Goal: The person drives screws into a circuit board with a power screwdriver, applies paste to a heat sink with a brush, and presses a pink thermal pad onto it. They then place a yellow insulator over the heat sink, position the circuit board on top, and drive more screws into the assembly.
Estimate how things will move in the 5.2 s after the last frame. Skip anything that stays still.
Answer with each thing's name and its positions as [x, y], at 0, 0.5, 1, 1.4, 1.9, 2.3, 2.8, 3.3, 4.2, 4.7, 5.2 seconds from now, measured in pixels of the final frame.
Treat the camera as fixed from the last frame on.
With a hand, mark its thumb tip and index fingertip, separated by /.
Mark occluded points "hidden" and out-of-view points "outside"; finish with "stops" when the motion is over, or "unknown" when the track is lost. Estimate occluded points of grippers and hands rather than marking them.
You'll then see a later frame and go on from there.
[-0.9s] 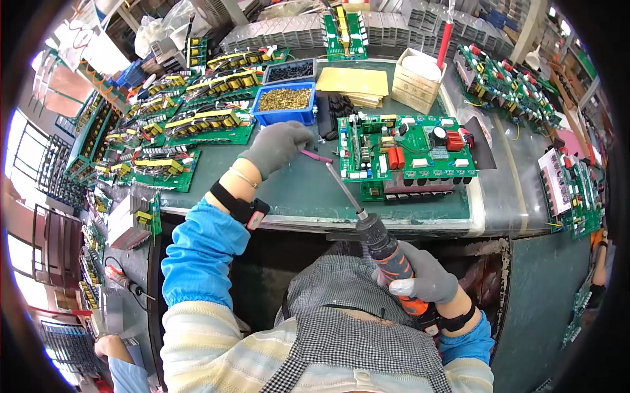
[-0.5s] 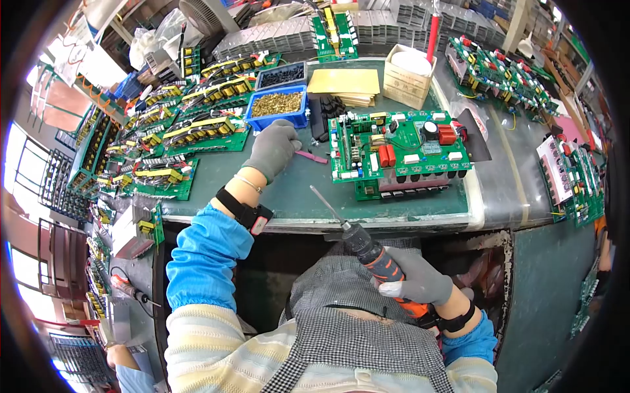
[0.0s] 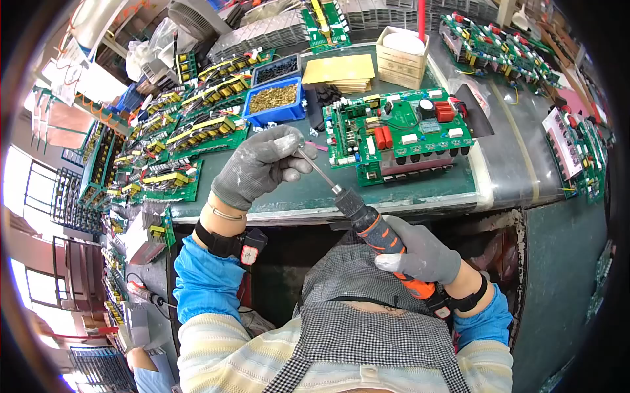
orange and grey power screwdriver: [379, 237] [402, 237] [438, 244] [470, 280] [475, 277] [491, 273] [476, 274] [466, 269] [479, 281] [475, 284] [478, 272]
green circuit board assembly with heat sink: [396, 133] [396, 133] [396, 133] [402, 129] [404, 129] [407, 123] [403, 131] [401, 134] [404, 134] [405, 134] [411, 138]
small screw with metal clip: [298, 148] [320, 144] [371, 130] [453, 171] [468, 167] [495, 169] [462, 168] [446, 167] [468, 179] [465, 177] [461, 171]
left hand: [288, 134]/[304, 142] [309, 126]/[325, 138] [371, 114]/[372, 122] [423, 168]/[442, 117] [427, 165]/[444, 123] [464, 158]/[460, 115] [434, 168]/[457, 117] [432, 170]/[449, 128] [427, 153]/[446, 123] stops
right hand: [374, 267]/[375, 223] [393, 266]/[396, 218] [437, 270]/[413, 240] [463, 300]/[449, 270] [466, 294]/[453, 263] [480, 292]/[469, 264] [465, 293]/[452, 266] [455, 282]/[443, 259] [474, 275]/[452, 273] stops

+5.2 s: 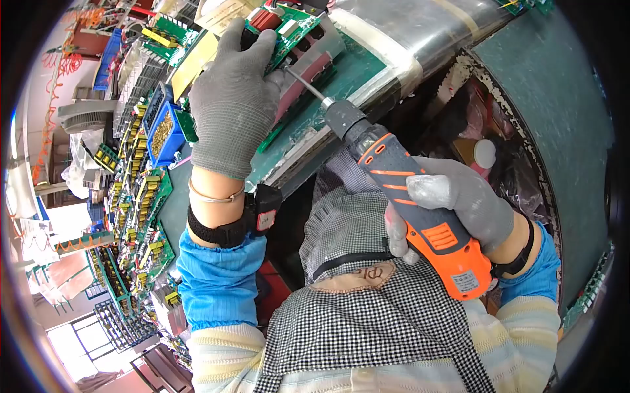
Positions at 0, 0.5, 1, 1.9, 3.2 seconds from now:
orange and grey power screwdriver: [402, 186] [389, 172] [399, 184] [437, 16] outside
green circuit board assembly with heat sink: [273, 71] [274, 69] [273, 70] [211, 96] [212, 91]
left hand: [274, 74]/[268, 34] [279, 76]/[271, 33] [281, 74]/[270, 33] [209, 207]/[208, 191] [258, 135]/[252, 123]
right hand: [410, 186]/[387, 197] [409, 176]/[387, 205] [408, 186]/[384, 192] [428, 17]/outside [329, 31]/[317, 14]

